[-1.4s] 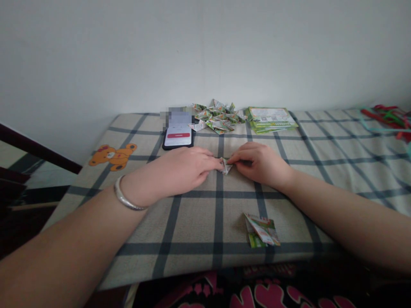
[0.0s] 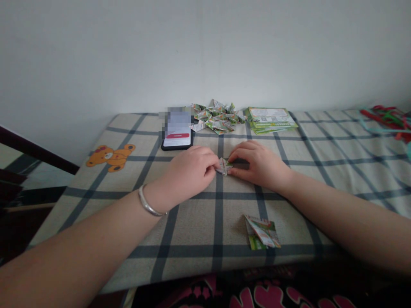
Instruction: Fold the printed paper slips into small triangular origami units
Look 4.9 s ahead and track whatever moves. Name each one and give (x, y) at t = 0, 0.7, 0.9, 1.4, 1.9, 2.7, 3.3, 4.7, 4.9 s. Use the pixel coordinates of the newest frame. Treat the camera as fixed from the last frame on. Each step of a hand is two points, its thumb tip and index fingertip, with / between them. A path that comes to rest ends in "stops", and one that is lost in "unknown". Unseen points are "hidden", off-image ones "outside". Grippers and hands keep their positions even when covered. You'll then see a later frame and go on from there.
small folded printed paper slip: (223, 167) (227, 166) (229, 166) (229, 167) (228, 163) (227, 163) (225, 158) (227, 160) (227, 161)
left hand: (213, 167)/(219, 170) (224, 168)/(227, 159) (228, 170)/(228, 168) (226, 168)/(221, 171) (224, 166)/(222, 167) (219, 167)/(221, 170) (218, 163)/(222, 165) (212, 161)/(214, 159) (216, 162)/(217, 161)
right hand: (228, 171)/(230, 164) (229, 171)/(233, 168) (230, 168)/(234, 170) (231, 168)/(232, 171) (233, 165)/(233, 165) (234, 169)/(231, 169) (236, 165)/(228, 164) (245, 158)/(235, 158) (241, 160)/(235, 161)

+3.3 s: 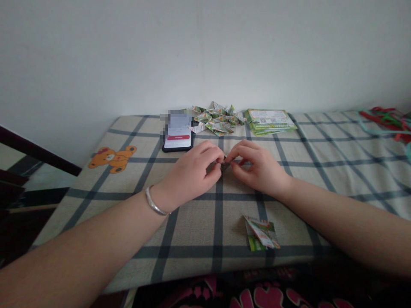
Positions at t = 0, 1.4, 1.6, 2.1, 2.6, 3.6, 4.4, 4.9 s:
small folded printed paper slip: (225, 160) (226, 161) (227, 163) (226, 168) (227, 167) (227, 168) (230, 166) (232, 166)
left hand: (218, 165)/(221, 166) (212, 162)/(214, 160) (216, 164)/(217, 162) (218, 166)/(220, 164) (220, 166)/(221, 165) (222, 165)/(223, 166) (220, 168)/(221, 170) (220, 166)/(220, 169)
right hand: (235, 166)/(228, 166) (244, 160)/(234, 160) (241, 162)/(234, 163) (231, 168)/(227, 165) (228, 167)/(229, 167) (227, 167)/(226, 168) (240, 165)/(244, 171) (238, 164)/(242, 166)

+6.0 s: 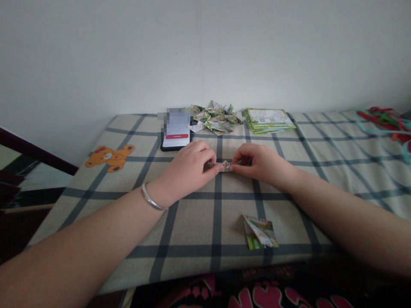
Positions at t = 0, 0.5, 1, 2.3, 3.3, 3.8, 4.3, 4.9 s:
left hand: (221, 166)/(212, 166) (221, 165)/(211, 166) (222, 166)/(210, 168) (221, 168)/(209, 169) (217, 170)/(206, 167) (219, 172)/(222, 174) (218, 175)/(218, 176) (202, 176)/(211, 179)
right hand: (230, 168)/(235, 168) (229, 165)/(237, 168) (229, 169)/(234, 169) (225, 168)/(237, 167) (230, 169)/(238, 166) (230, 173)/(227, 175) (231, 174)/(231, 178) (243, 174)/(239, 180)

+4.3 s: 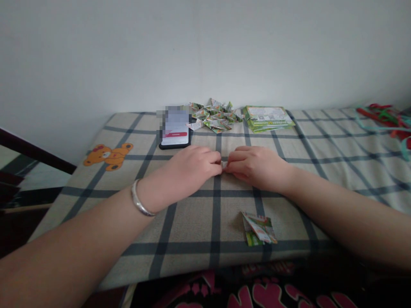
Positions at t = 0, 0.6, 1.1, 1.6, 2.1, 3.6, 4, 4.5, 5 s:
small folded printed paper slip: (223, 166) (222, 167) (222, 167) (223, 166) (224, 162) (226, 157) (233, 146) (239, 130) (231, 122)
left hand: (216, 173)/(217, 174) (201, 173)/(209, 177) (201, 172)/(206, 175) (207, 165)/(205, 167) (216, 167)/(212, 164) (216, 163)/(219, 162) (214, 162)/(224, 147) (215, 167)/(221, 161) (216, 165)/(223, 160)
right hand: (229, 171)/(230, 176) (241, 171)/(238, 177) (246, 169)/(239, 173) (246, 165)/(238, 167) (238, 160)/(233, 154) (236, 159)/(234, 160) (244, 150)/(241, 152) (249, 135)/(245, 138) (240, 125)/(238, 128)

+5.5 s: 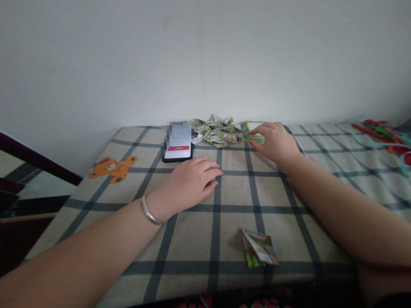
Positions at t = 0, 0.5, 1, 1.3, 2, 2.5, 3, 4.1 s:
green and white printed paper sheet: (265, 130) (265, 130) (265, 132) (263, 146) (240, 165) (233, 169) (232, 170) (224, 180)
green and white printed paper sheet: hidden hidden hidden hidden (257, 162) (247, 167) (235, 169) (235, 169)
left hand: (216, 181)/(222, 176) (216, 181)/(223, 176) (216, 182)/(223, 176) (216, 181)/(223, 176) (215, 180)/(222, 170) (217, 189)/(219, 182) (220, 191)/(221, 184) (216, 181)/(221, 175)
right hand: (251, 141)/(250, 135) (255, 140)/(255, 138) (259, 141)/(258, 145) (257, 155)/(259, 158) (233, 184)/(236, 188) (235, 189)/(234, 194) (239, 190)/(236, 194) (237, 192)/(235, 197)

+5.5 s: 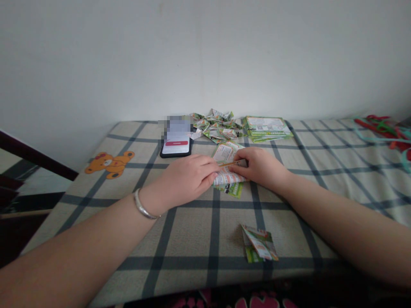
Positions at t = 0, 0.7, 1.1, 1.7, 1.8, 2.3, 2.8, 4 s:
green and white printed paper sheet: (225, 175) (227, 172) (226, 172) (226, 178) (226, 178) (226, 178) (225, 180) (229, 184)
left hand: (217, 174)/(221, 172) (215, 172)/(218, 165) (214, 169)/(213, 163) (217, 178)/(206, 169) (217, 178)/(204, 170) (216, 178)/(205, 169) (217, 178)/(209, 167) (214, 171)/(212, 171)
right hand: (230, 167)/(237, 167) (231, 161)/(234, 160) (227, 170)/(233, 161) (224, 173)/(231, 165) (225, 173)/(231, 165) (224, 174)/(230, 165) (222, 179)/(225, 166) (225, 175)/(228, 171)

